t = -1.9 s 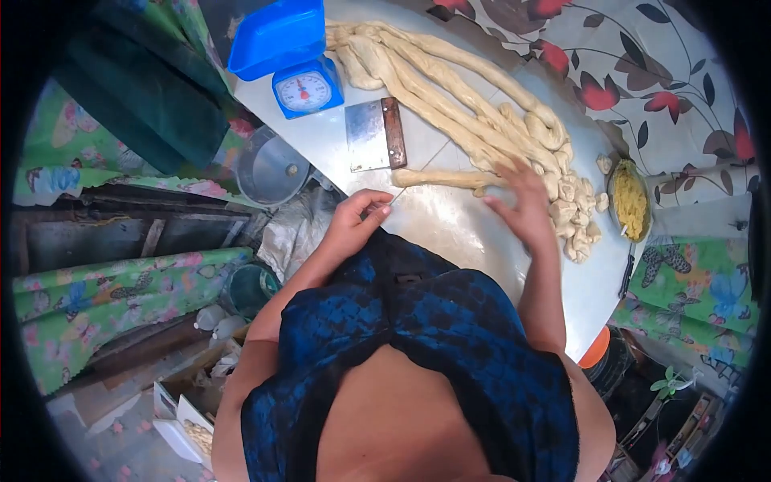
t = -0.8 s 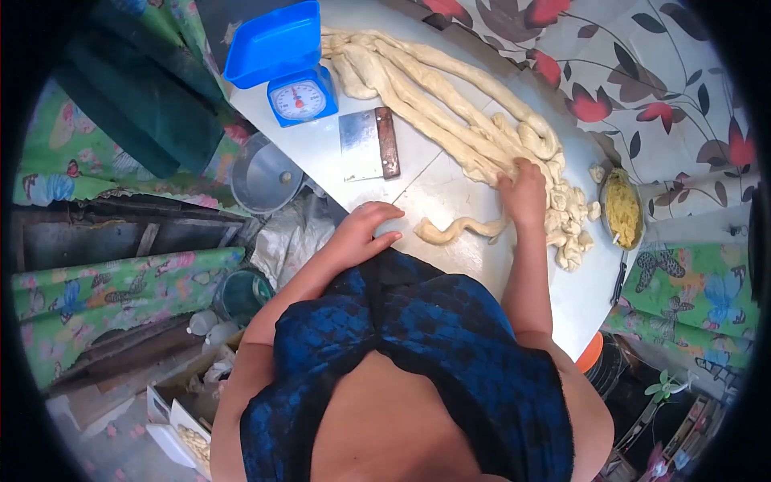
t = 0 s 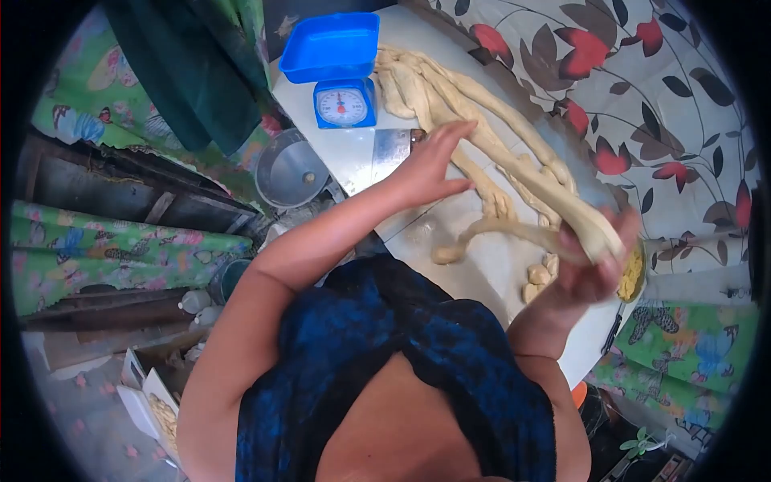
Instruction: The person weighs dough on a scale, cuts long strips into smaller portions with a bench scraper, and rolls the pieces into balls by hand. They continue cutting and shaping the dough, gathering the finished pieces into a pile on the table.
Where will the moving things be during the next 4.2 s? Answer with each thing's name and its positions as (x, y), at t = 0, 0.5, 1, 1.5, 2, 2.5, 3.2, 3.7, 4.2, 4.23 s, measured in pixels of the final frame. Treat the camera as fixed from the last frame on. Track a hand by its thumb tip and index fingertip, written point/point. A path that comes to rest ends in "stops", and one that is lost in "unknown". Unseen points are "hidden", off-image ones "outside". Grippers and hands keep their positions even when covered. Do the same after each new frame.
long dough strip: (566, 207) (520, 182) (533, 237) (586, 205) (494, 275) (493, 268) (489, 284) (488, 283) (476, 276) (477, 277)
small dough lump: hidden hidden hidden hidden hidden (551, 321) (577, 323) (586, 323) stops
left hand: (470, 182)/(478, 135) (483, 38)/(478, 38) (539, 232)/(576, 224) (441, 100)/(439, 92) (563, 191)/(575, 181) (479, 287)/(540, 256) (450, 275)/(466, 238) (440, 243)/(438, 232) (438, 247)/(433, 231) (437, 253)/(434, 233)
right hand: (606, 261)/(611, 238) (559, 328)/(564, 308) (489, 179)/(495, 148) (660, 370)/(662, 353) (516, 281)/(538, 233) (494, 265)/(516, 237) (577, 319)/(576, 317) (534, 265)/(554, 253) (558, 261)/(567, 253) (542, 249)/(551, 239)

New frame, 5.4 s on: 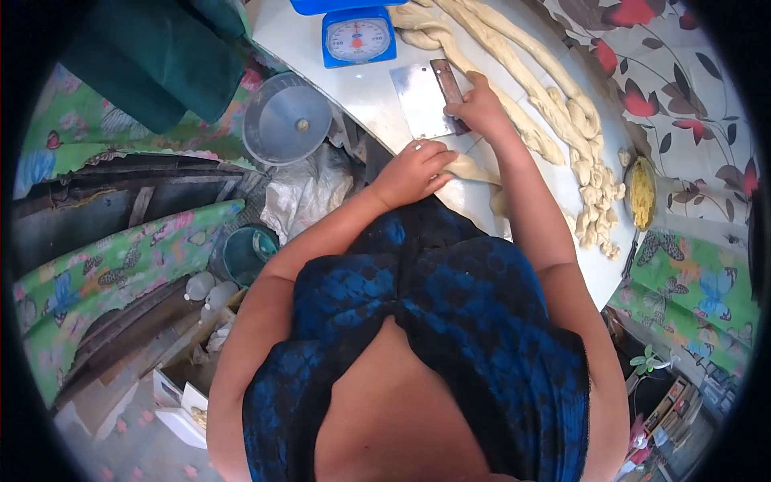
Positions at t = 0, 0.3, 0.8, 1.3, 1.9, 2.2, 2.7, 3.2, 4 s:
metal bench scraper with wooden handle: (429, 99) (479, 92) (485, 163) (465, 165) (475, 109) (470, 155) (502, 133) (487, 170) (539, 174)
long dough strip: (484, 176) (491, 183) (499, 211) (546, 226) (501, 194) (501, 211) (511, 203) (554, 232) (529, 215)
small cut dough piece: hidden hidden hidden hidden hidden (431, 153) (423, 138) (413, 122) (413, 122)
left hand: (449, 179)/(456, 154) (445, 177)/(454, 155) (444, 170)/(449, 140) (445, 175)/(442, 161) (441, 158)/(442, 144) (441, 160)/(440, 147) (440, 141)/(436, 115) (457, 180)/(461, 159) (444, 160)/(450, 130)
right hand: (445, 109)/(468, 77) (487, 104)/(497, 85) (502, 170)/(519, 114) (473, 173)/(485, 116) (486, 107)/(503, 58) (483, 154)/(498, 100) (514, 134)/(536, 87) (499, 177)/(521, 126) (553, 182)/(584, 142)

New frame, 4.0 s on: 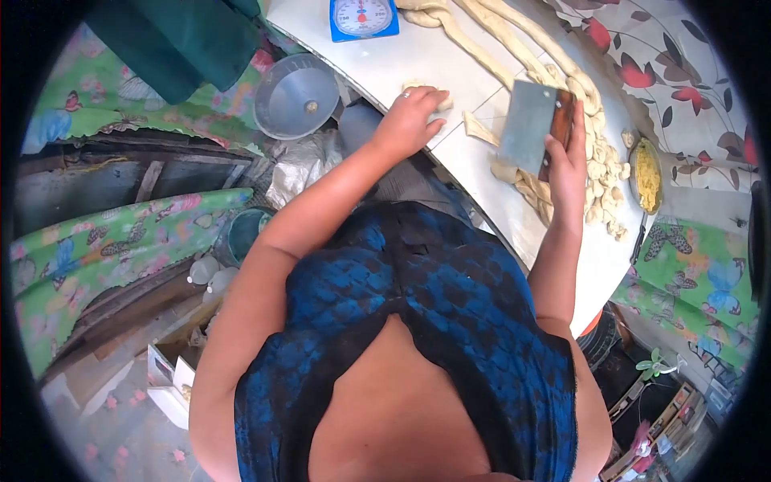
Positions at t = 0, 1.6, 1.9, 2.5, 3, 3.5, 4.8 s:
metal bench scraper with wooden handle: (535, 129) (590, 212) (589, 211) (588, 211) (587, 210) (586, 210) (467, 114)
long dough strip: (520, 181) (520, 181) (520, 181) (520, 181) (520, 181) (520, 181) (560, 196)
small cut dough piece: (443, 101) outside outside outside outside hidden hidden
left hand: (442, 122)/(447, 94) outside unknown
right hand: (550, 138)/(577, 99) (593, 227)/(616, 217) unknown

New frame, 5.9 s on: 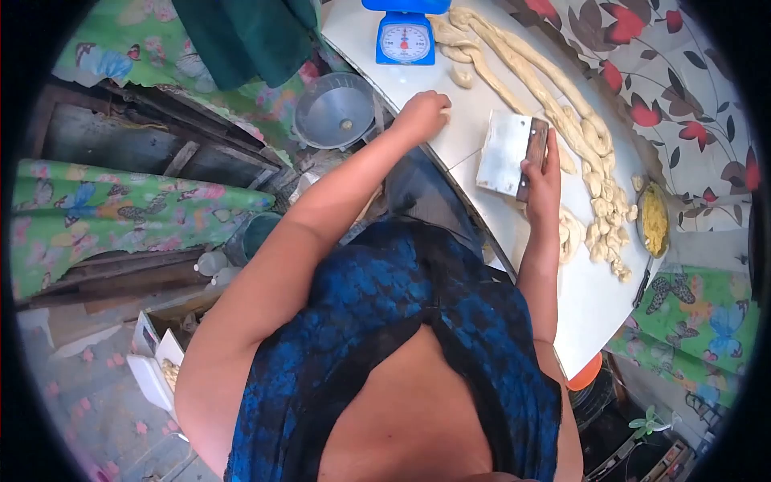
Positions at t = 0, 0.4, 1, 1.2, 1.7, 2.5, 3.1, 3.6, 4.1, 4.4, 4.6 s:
metal bench scraper with wooden handle: (512, 155) (490, 158) (484, 164) (487, 165) (495, 172) (609, 210) (606, 203) (604, 199) (599, 195) stops
small cut dough piece: (445, 113) outside outside stops
left hand: (448, 117)/(446, 102) outside outside (444, 11)/(443, 1) (465, 161)/(467, 160) (486, 34)/(482, 30) (504, 63)/(507, 57) (542, 124)/(544, 119) (471, 134)/(475, 124) (458, 127)/(469, 117) (464, 128)/(473, 116)
right hand: (524, 162)/(550, 128) (500, 170)/(528, 132) (492, 178)/(521, 138) (497, 181)/(530, 142) (504, 186)/(540, 150) (614, 223)/(639, 218) (610, 216)/(637, 212) (607, 213)/(636, 211) (602, 209)/(630, 202) stops

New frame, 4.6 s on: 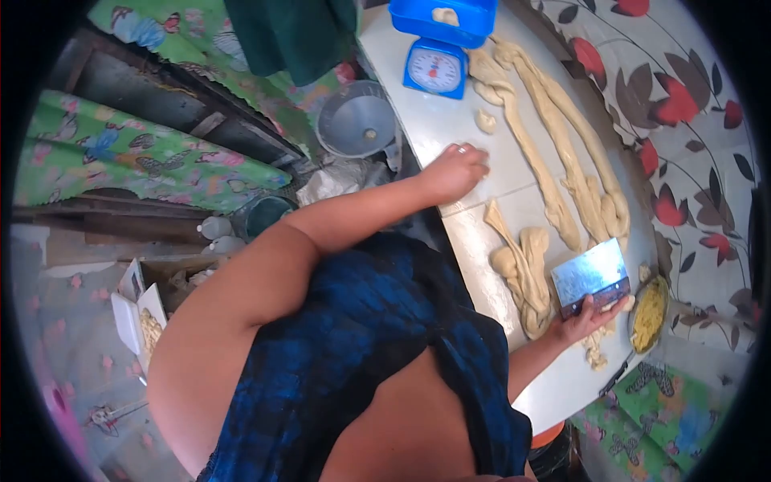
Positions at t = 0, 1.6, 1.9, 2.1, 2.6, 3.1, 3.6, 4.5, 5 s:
metal bench scraper with wooden handle: (590, 277) hidden hidden (586, 275) (586, 276) (588, 274) (586, 272) (591, 278) (503, 188)
small cut dough piece: (446, 16) (446, 16) (446, 16) (446, 16) (462, 24) (483, 36) (462, 132) (447, 148) (457, 187)
small cut dough piece: (485, 120) (485, 120) (485, 120) (485, 120) (485, 120) (485, 120) (485, 120) (453, 161) (452, 204)

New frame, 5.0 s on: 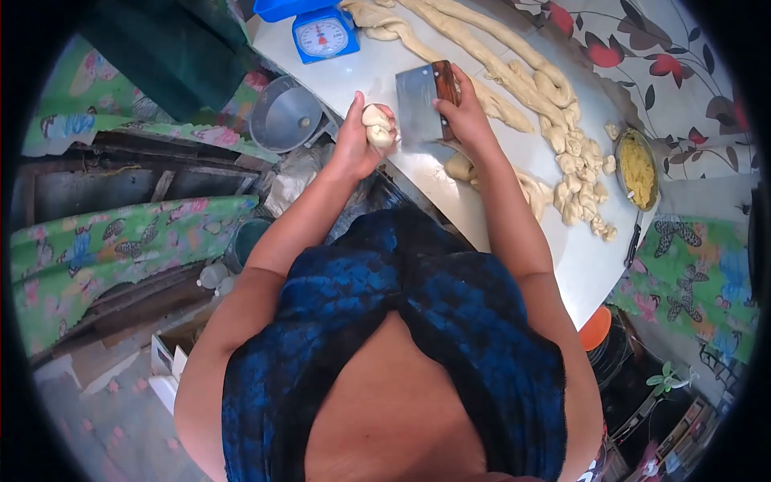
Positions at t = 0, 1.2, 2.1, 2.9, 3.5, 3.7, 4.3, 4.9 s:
metal bench scraper with wooden handle: (426, 104) (411, 102) stops
long dough strip: (518, 188) (518, 188) (486, 169) (438, 145) (551, 261) (526, 231) (526, 231) (461, 197)
small cut dough piece: (375, 118) (627, 209) (611, 205) stops
left hand: (357, 93)/(386, 113) (455, 176)/(465, 153) (448, 155)/(447, 147) (420, 132)/(428, 79) (482, 211)/(495, 179) (465, 192)/(471, 169) (442, 168)/(456, 148) (431, 181)/(453, 161)
right hand: (431, 104)/(450, 70) (628, 210)/(644, 199) (488, 156)/(498, 137) (467, 181)/(477, 137) (682, 370)/(698, 354) (608, 286)/(621, 261) (633, 274)/(639, 264) (424, 118)/(452, 84)

